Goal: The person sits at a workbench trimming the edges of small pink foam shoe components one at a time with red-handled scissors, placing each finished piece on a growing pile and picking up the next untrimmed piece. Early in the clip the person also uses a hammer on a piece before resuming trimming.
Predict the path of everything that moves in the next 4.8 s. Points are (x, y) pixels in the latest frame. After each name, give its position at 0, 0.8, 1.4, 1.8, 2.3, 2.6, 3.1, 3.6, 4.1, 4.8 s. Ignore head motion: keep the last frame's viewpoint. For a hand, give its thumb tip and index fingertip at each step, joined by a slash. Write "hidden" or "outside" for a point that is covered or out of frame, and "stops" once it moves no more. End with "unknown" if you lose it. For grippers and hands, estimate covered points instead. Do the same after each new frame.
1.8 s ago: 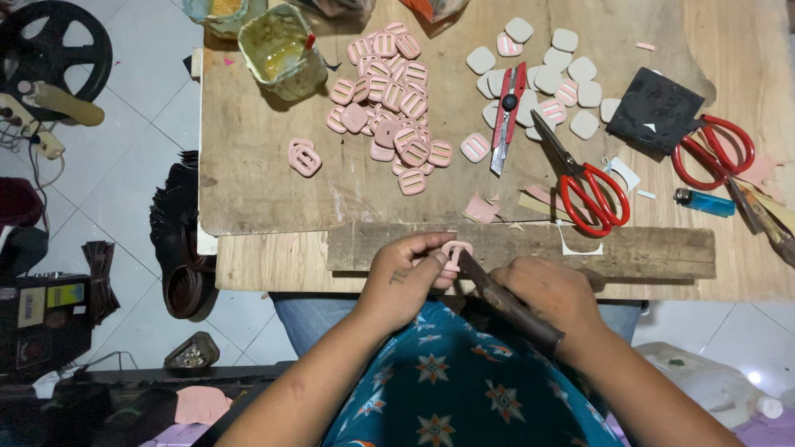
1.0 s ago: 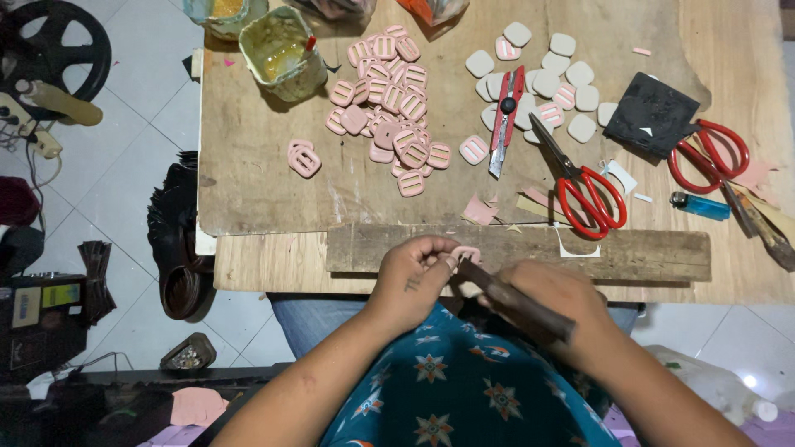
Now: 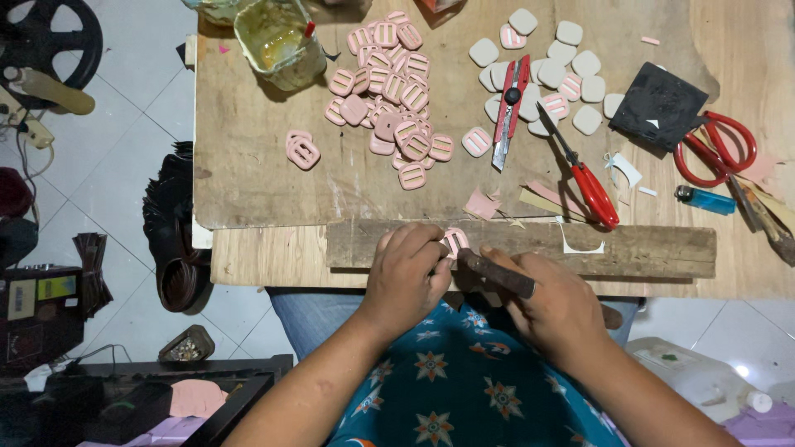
hammer with wooden handle: (509, 278) (498, 253) (484, 242) (523, 245) (557, 246) (551, 239) (542, 229) (575, 227) (520, 238) (510, 257)
pink slotted foam buckle: (455, 242) (452, 239) (453, 241) (454, 243) (454, 237) (471, 228) (482, 220) (466, 232) (456, 228) (457, 226)
left hand: (447, 264)/(445, 254) (446, 263)/(446, 252) (446, 266)/(442, 259) (447, 264)/(445, 254) (444, 246)/(447, 226) (459, 239)/(462, 222) (472, 231)/(480, 219) (450, 236)/(456, 217) (447, 235)/(443, 229) (445, 235)/(442, 225)
right hand: (505, 297)/(485, 247) (497, 275)/(480, 229) (471, 262)/(464, 229) (514, 262)/(509, 221) (526, 270)/(529, 260) (543, 236)/(536, 202) (541, 219)/(522, 244) (568, 228)/(550, 215) (492, 258)/(496, 223) (503, 276)/(488, 235)

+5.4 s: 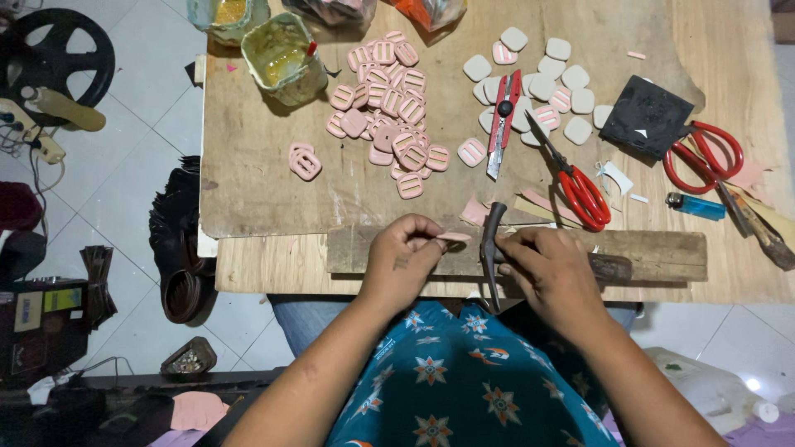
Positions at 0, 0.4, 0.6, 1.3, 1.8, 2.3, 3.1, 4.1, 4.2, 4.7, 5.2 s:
hammer with wooden handle: (528, 256) (536, 256) (536, 256) (522, 257) (494, 257) (516, 242) (517, 238) (500, 168) (507, 179) stops
red-handled scissors: (568, 173) (568, 173) (568, 173) (568, 173) (568, 173) (568, 173) (568, 173) (568, 173) (565, 165) (594, 161) (512, 271)
pink slotted foam buckle: (455, 237) (474, 256) (481, 261) (448, 248) (444, 249) (393, 218) (306, 164) stops
left hand: (441, 245)/(441, 236) (450, 264)/(456, 256) (458, 272)/(470, 260) (453, 266)/(444, 243) (450, 270)/(433, 229) (425, 236)/(427, 219) (418, 188)/(408, 168) (424, 188)/(431, 170) (422, 185)/(427, 170) (425, 163)/(423, 146) (424, 182)/(426, 166)
right hand: (503, 271)/(500, 240) (501, 268)/(495, 247) (493, 265)/(496, 262) (522, 282)/(520, 259) (500, 278)/(492, 254) (511, 256)/(520, 228) (510, 252)/(521, 225) (510, 135)/(518, 130) (540, 158)/(555, 151) (570, 175)/(595, 154) (501, 288)/(490, 271)

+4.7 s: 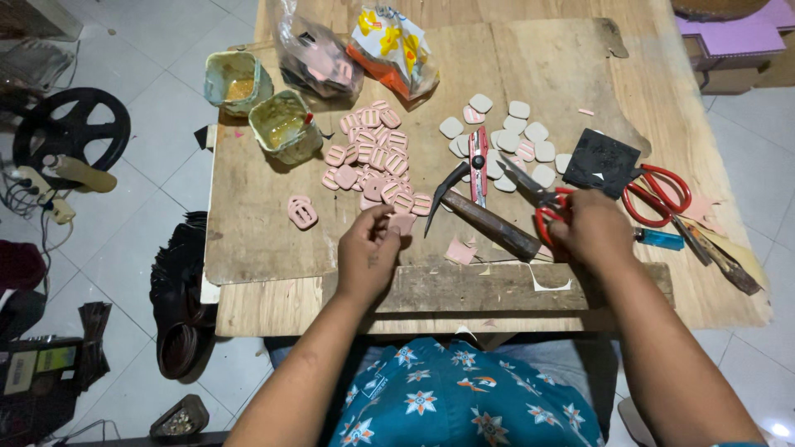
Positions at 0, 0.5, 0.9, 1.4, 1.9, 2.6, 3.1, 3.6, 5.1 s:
red-handled scissors: (547, 200) (485, 298) (481, 304) (476, 313) (477, 316) (483, 317) (481, 318) (478, 315) (463, 318)
pink foam square piece: (401, 225) (414, 231) (421, 244) (420, 252) (416, 250) (423, 255) (421, 253) (420, 257) (415, 260)
left hand: (408, 209)/(406, 194) (409, 225)/(410, 211) (409, 236)/(415, 225) (409, 248)/(417, 239) (406, 252)/(412, 238) (405, 246)/(413, 251) (401, 245)/(415, 254) (402, 248)/(415, 257) (413, 261)/(389, 246)
right hand: (540, 214)/(561, 195) (486, 321)/(476, 306) (508, 311)/(463, 319) (483, 333)/(482, 333) (485, 345)/(487, 339) (493, 335)/(478, 333) (490, 338)/(482, 336) (488, 340)/(493, 343) (465, 353)/(491, 342)

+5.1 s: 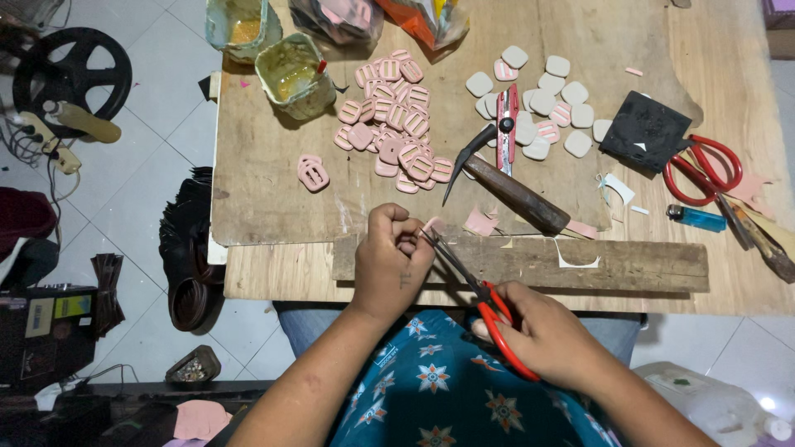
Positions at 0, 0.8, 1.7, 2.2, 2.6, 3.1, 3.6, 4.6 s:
left hand: (429, 231)/(404, 214) (413, 222)/(408, 215) (424, 223)/(423, 215) (423, 224)/(422, 216) (422, 224)/(421, 216) (418, 221)/(418, 213) stops
right hand: (479, 328)/(505, 317) (483, 322)/(479, 308) (494, 303)/(486, 309) (491, 308)/(486, 313) (491, 309)/(489, 312) (489, 310)/(493, 316) (502, 311)/(489, 312) (491, 317)/(502, 315)

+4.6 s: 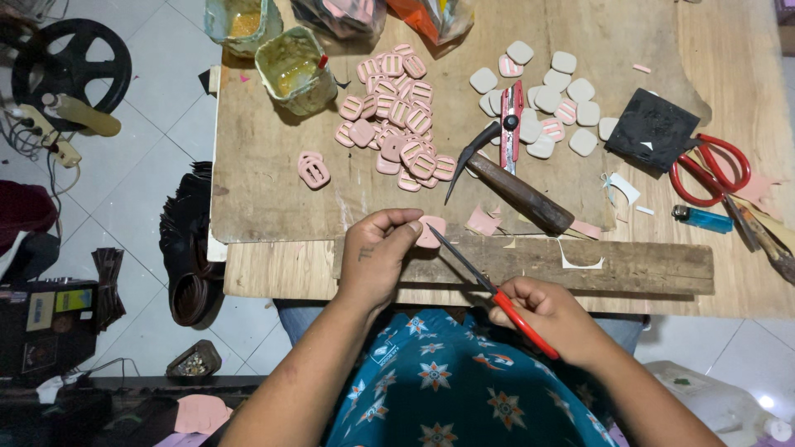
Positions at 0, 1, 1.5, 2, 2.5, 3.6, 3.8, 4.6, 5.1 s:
red-handled scissors: (494, 292) (496, 294) (494, 295) (502, 268) (512, 255) (504, 288) stops
pink foam square piece: (430, 231) (430, 229) (430, 232) (374, 190) hidden (359, 189) stops
pink foam square piece: hidden hidden hidden hidden (404, 157) (443, 215) (444, 220) (442, 228) (442, 228)
left hand: (417, 225)/(424, 215) (413, 219)/(427, 233) (412, 220)/(428, 233) (360, 187)/(361, 176) (405, 175)/(408, 154) (429, 206)/(438, 216) (432, 211)/(441, 220) (430, 215)/(438, 227) (430, 219)/(437, 224)
right hand: (492, 317)/(503, 315) (494, 321)/(500, 311) (491, 319)/(508, 316) (495, 298)/(525, 286) (507, 283)/(519, 271) (508, 302)/(491, 302) (510, 305)/(493, 302) (502, 311)/(499, 313) (499, 313)/(503, 313)

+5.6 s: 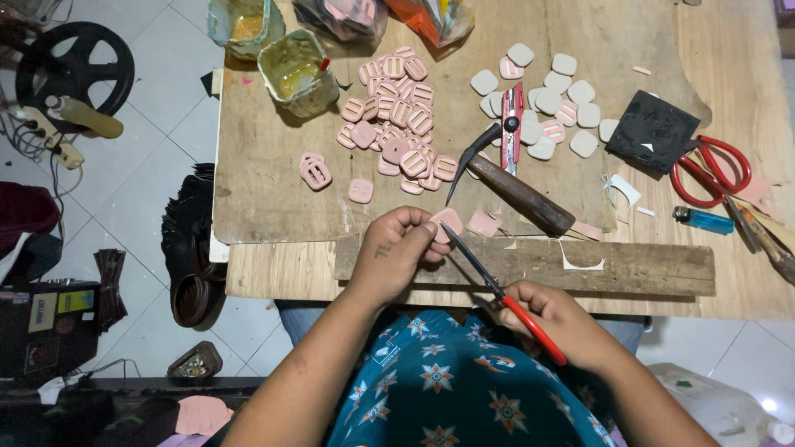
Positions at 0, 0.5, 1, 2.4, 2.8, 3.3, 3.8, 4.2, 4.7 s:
left hand: (432, 224)/(439, 226) (429, 223)/(436, 226) (428, 222)/(436, 226) (417, 216)/(429, 225) (418, 216)/(433, 227) (419, 221)/(423, 233) (420, 222)/(426, 228) (425, 230)/(434, 238) (424, 229)/(432, 238)

